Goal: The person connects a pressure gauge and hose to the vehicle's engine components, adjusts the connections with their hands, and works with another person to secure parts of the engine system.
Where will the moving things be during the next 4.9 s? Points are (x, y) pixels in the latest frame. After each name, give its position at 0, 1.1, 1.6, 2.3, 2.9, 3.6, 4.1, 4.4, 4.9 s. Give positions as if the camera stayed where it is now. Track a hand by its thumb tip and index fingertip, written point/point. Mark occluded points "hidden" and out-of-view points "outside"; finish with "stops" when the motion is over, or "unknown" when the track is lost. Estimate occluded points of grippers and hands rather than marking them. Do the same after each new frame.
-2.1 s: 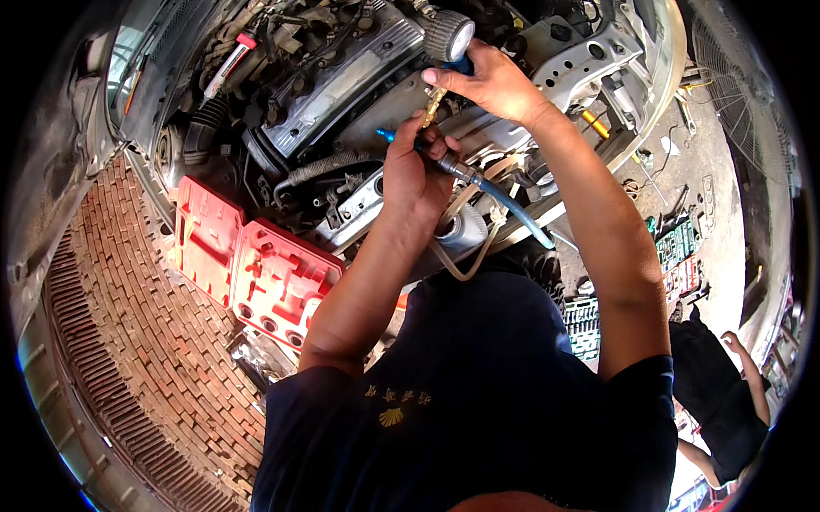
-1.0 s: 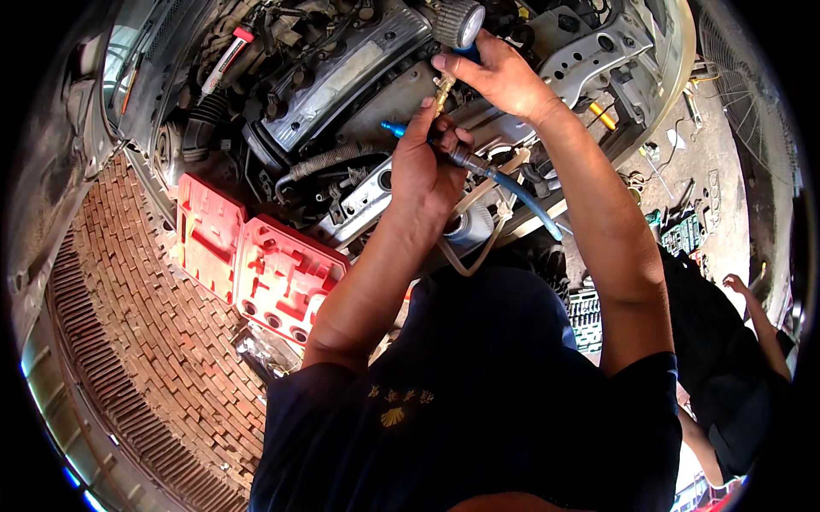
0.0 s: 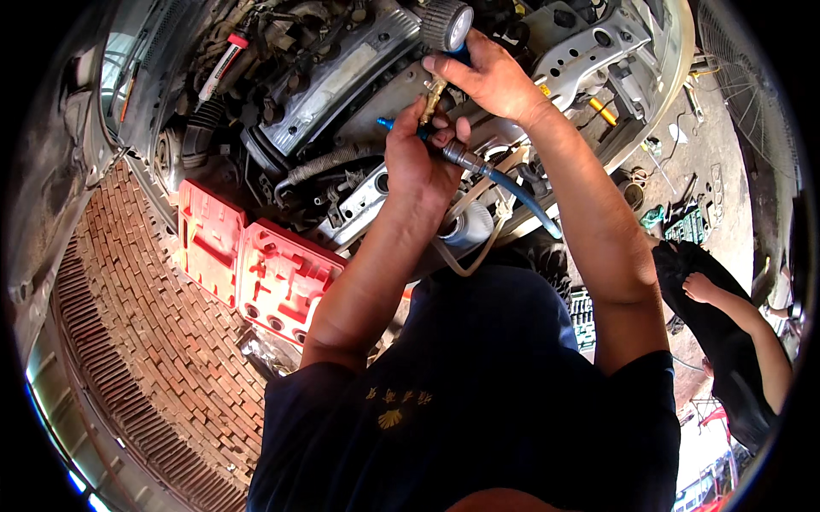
pressure gauge tool with blue body, brass valve and hose coupling: (452, 51) (444, 41) (451, 48) (452, 55) (460, 60) (478, 44) (489, 35) (497, 34) (477, 45)
left hand: (416, 98)/(431, 105) (439, 63)/(410, 22) outside outside/(455, 16) outside/(474, 13) (530, 81)/(500, 46) (444, 329)/(442, 313) (444, 322)/(442, 313) (344, 251)/(349, 238)
right hand: (426, 64)/(444, 44) (439, 52)/(439, 35) (439, 53)/(445, 34) (457, 87)/(454, 42) (450, 82)/(469, 47) (472, 68)/(485, 45) (467, 57)/(487, 31) (479, 61)/(497, 39) (461, 71)/(483, 38)

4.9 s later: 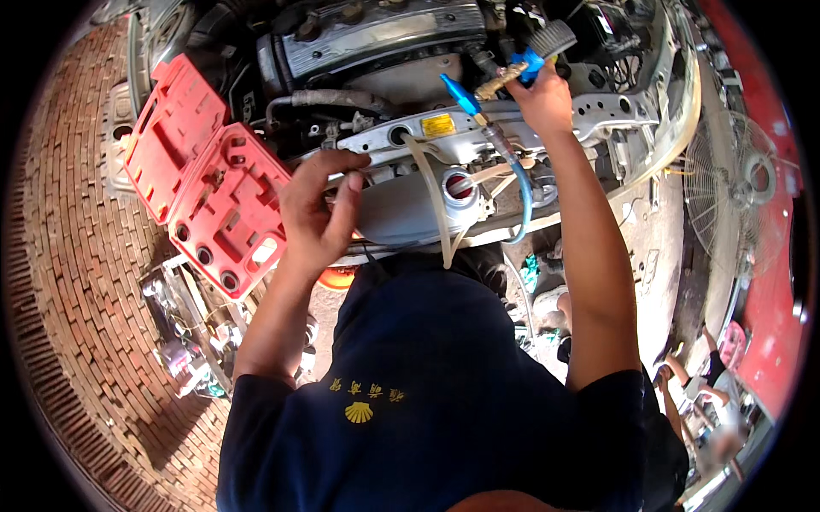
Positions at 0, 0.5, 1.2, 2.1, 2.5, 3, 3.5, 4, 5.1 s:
pressure gauge tool with blue body, brass valve and hose coupling: (525, 64) (517, 61) (514, 61) (518, 56) (520, 56) (522, 60) (508, 66) (520, 73) (564, 90)
left hand: (351, 175)/(361, 164) (385, 158)/(389, 145) (392, 166)/(395, 150) (584, 15)/(561, 43) (580, 8)/(555, 47) (578, 16)/(558, 48) (576, 5)/(572, 20) (327, 127)/(333, 109) (366, 175)/(367, 130)
right hand: (502, 77)/(531, 61) (498, 73)/(527, 59) (501, 75)/(530, 60) (491, 76)/(515, 65) (490, 78)/(517, 65) (492, 86)/(517, 70) (497, 79)/(524, 62) (497, 74)/(528, 75) (522, 91)/(542, 76)

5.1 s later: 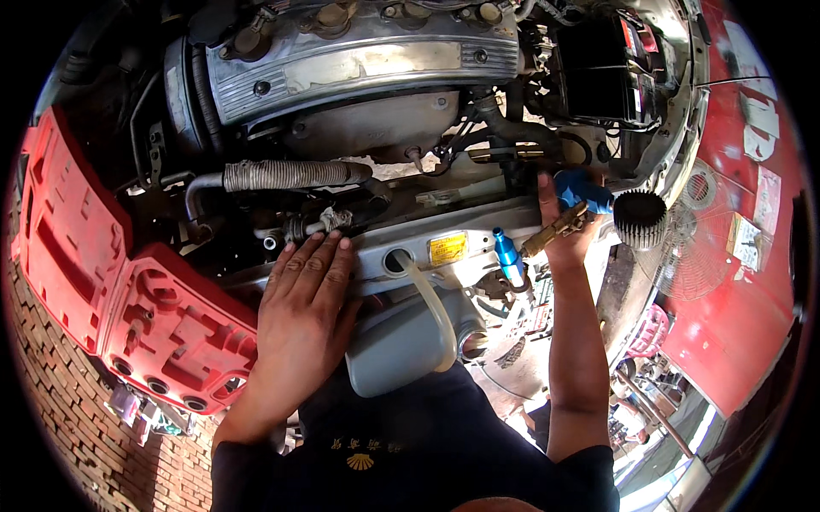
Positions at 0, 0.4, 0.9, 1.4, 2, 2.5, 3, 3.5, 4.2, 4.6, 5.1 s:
pressure gauge tool with blue body, brass valve and hose coupling: (589, 198) (591, 200) (585, 198) (533, 175) (524, 176) (529, 175) (524, 173) (523, 173) (522, 185) stops
left hand: (347, 298)/(348, 240) (350, 299)/(350, 241) (345, 298)/(346, 241) (546, 70)/(549, 66) (480, 97)/(481, 94) (469, 85)/(470, 88) (474, 83)/(476, 85) (472, 85)/(475, 87) (479, 94)/(480, 92) (474, 102)/(475, 93) (472, 97)/(473, 94)
right hand: (538, 178)/(568, 168) (539, 181)/(569, 171) (534, 177)/(562, 169) (512, 172)/(543, 161) (514, 187)/(550, 166) (518, 185)/(551, 165) (514, 187)/(549, 165) (513, 189)/(548, 167) stops

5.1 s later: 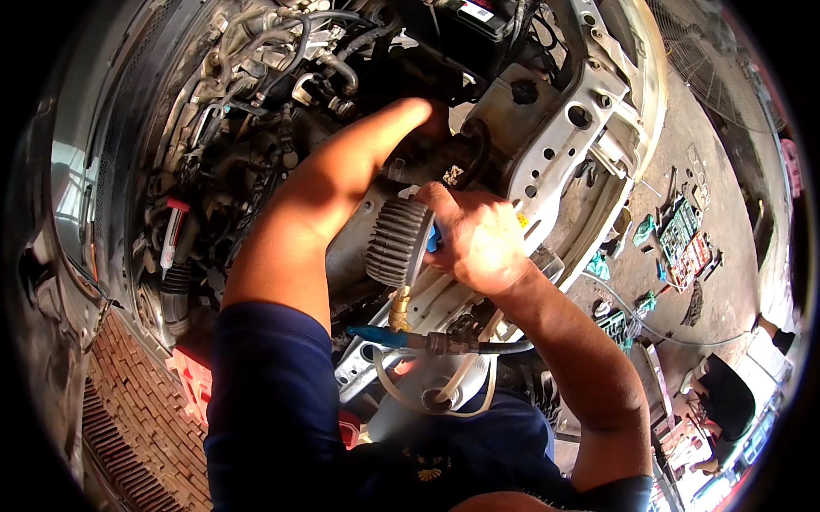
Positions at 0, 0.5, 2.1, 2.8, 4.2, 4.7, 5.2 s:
pressure gauge tool with blue body, brass valve and hose coupling: (423, 242) (423, 242) (404, 227) (407, 220) (383, 195) (387, 193) (375, 193)
left hand: (433, 142)/(435, 137) (431, 144)/(435, 133) (420, 151)/(409, 217) (443, 162)/(415, 207) (271, 362)/(274, 338) (367, 314)/(325, 291) (489, 314)/(464, 242)
right hand: (430, 246)/(427, 198) (429, 240)/(431, 200) (412, 231)/(420, 193) (430, 225)/(419, 188) (422, 236)/(419, 186) (420, 236)/(421, 190) (424, 216)/(416, 186)

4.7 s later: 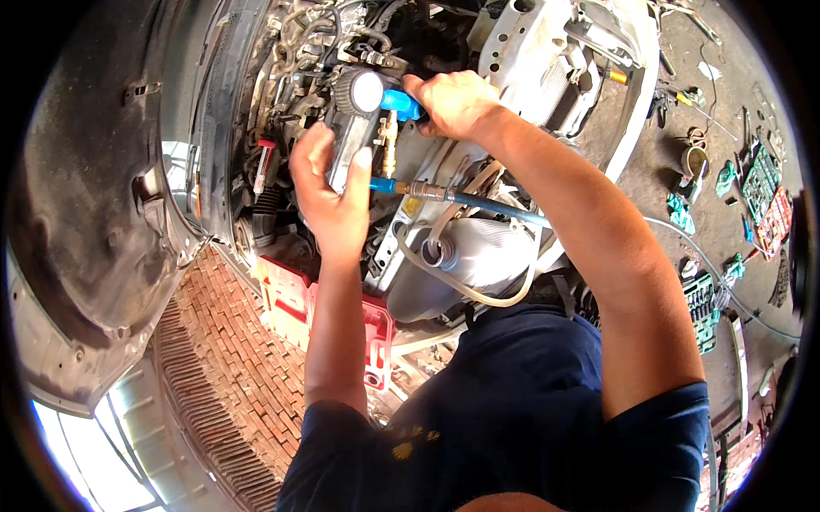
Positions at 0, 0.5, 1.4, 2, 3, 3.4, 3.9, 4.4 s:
left hand: (354, 157)/(324, 140) (415, 128)/(403, 93) (399, 132)/(397, 97) (319, 40)/(367, 58) (312, 51)/(379, 56) (325, 42)/(389, 56) (333, 30)/(384, 60) (325, 25)/(376, 57)
right hand: (425, 129)/(421, 96) (426, 114)/(419, 96) (426, 115)/(418, 97) (426, 128)/(420, 94) (383, 98)/(388, 111) (394, 88)/(395, 103) (426, 130)/(428, 96) (418, 80)/(417, 82)

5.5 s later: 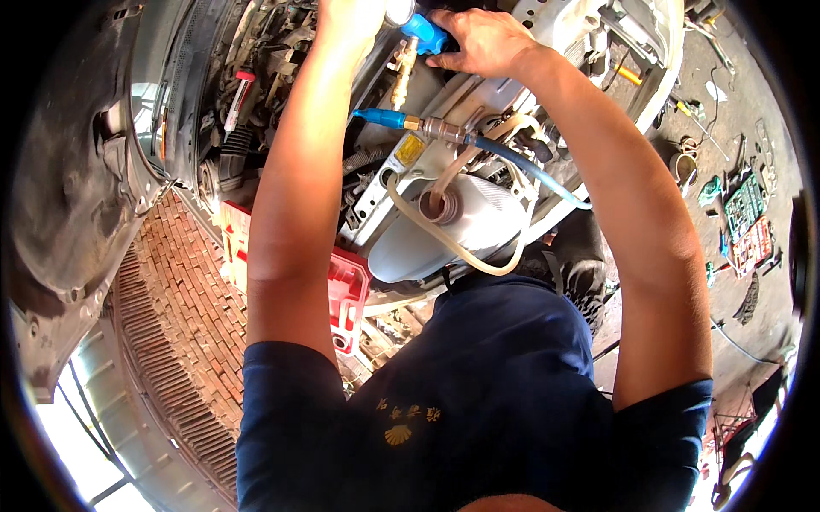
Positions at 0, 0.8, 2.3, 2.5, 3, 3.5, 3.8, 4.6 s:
pressure gauge tool with blue body, brass valve and hose coupling: (416, 28) (421, 31) (411, 32) (411, 32) (415, 28) (397, 14) (395, 14) (410, 30)
left hand: outside (303, 142)/(299, 125) outside outside outside outside outside outside
right hand: (437, 58)/(442, 23) (436, 62)/(442, 25) (435, 65)/(435, 36) (434, 65)/(434, 36) (433, 9)/(446, 21) (400, 15)/(411, 33) (406, 16)/(414, 36) (438, 41)/(441, 19)

